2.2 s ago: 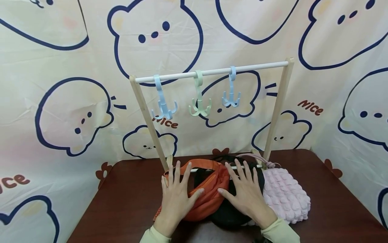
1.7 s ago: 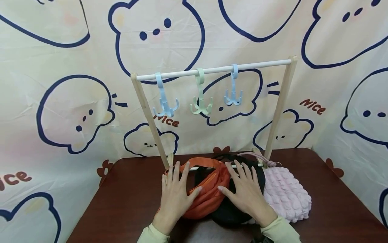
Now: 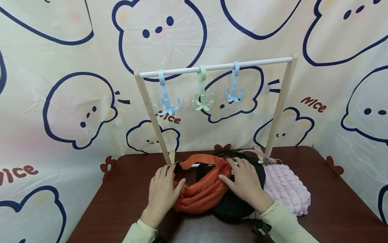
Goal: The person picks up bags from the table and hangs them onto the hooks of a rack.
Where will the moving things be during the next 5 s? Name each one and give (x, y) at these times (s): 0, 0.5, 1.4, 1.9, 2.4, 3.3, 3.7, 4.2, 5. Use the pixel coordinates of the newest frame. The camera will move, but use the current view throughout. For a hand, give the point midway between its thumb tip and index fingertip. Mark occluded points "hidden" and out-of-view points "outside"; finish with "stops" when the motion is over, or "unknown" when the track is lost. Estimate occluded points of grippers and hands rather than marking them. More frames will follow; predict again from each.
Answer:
left hand: (176, 172) (172, 171) (170, 168) (171, 166) (172, 166) (172, 165) (172, 165) (173, 166) (174, 168)
right hand: (219, 167) (218, 166) (217, 164) (216, 160) (215, 157) (209, 157) stops

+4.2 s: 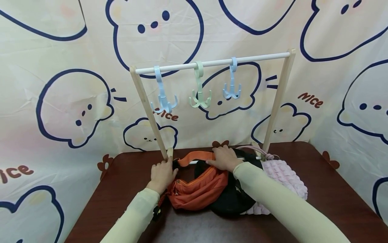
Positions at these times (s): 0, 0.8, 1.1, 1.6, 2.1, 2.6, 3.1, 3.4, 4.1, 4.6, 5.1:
left hand: (171, 164) (172, 165) (173, 165) (174, 167) (173, 167) (173, 166) (169, 164) (167, 163) (163, 159) (161, 160) (159, 160)

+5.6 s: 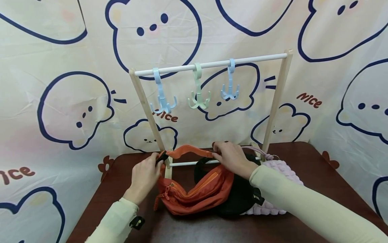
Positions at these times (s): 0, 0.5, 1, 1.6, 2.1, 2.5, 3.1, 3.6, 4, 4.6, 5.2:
orange waist bag: (196, 192) (194, 193) (192, 190) (191, 188) (190, 187) (190, 187) (189, 188) (189, 187) (188, 186) (185, 184) (184, 183)
left hand: (157, 160) (156, 159) (154, 157) (152, 155) (151, 154) (151, 155) (151, 157) (150, 155) (148, 152) (144, 150) (142, 146)
right hand: (209, 154) (209, 154) (208, 154) (207, 152) (207, 153) (207, 153) (205, 151) (205, 150) (204, 149) (203, 147) (203, 143)

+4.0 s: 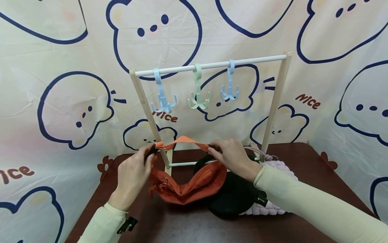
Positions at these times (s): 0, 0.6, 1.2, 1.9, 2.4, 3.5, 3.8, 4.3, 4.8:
orange waist bag: (187, 186) (185, 184) (184, 183) (181, 182) (179, 179) (177, 176) (174, 173) (172, 171) (171, 167)
left hand: (148, 152) (143, 150) (142, 146) (141, 141) (139, 138) (136, 131) (135, 128) (132, 123) (132, 117)
right hand: (204, 149) (203, 147) (203, 143) (202, 140) (201, 138) (198, 130) (197, 127) (194, 123) (193, 119)

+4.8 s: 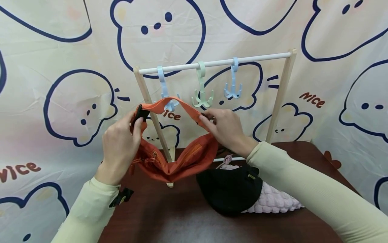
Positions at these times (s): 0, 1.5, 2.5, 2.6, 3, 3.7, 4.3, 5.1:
left hand: (135, 115) (141, 118) (142, 123) (143, 123) (145, 125) (150, 126) (153, 131) (159, 131)
right hand: (196, 117) (195, 121) (194, 126) (194, 127) (192, 129) (190, 130) stops

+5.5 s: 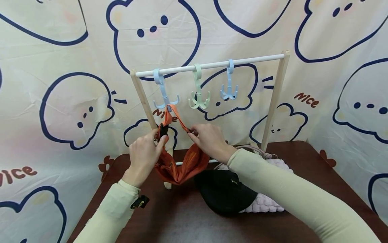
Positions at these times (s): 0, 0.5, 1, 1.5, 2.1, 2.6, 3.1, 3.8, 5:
orange waist bag: (180, 167) (181, 165) (182, 165) (182, 162) (182, 157) (182, 159) (182, 157) (184, 152) (184, 152)
left hand: (160, 134) (162, 136) (160, 136) (158, 135) (158, 134) (161, 136) (166, 138) (171, 141) (188, 155)
right hand: (185, 134) (183, 134) (184, 133) (185, 133) (187, 133) (193, 141) (197, 141) (204, 145) (211, 152)

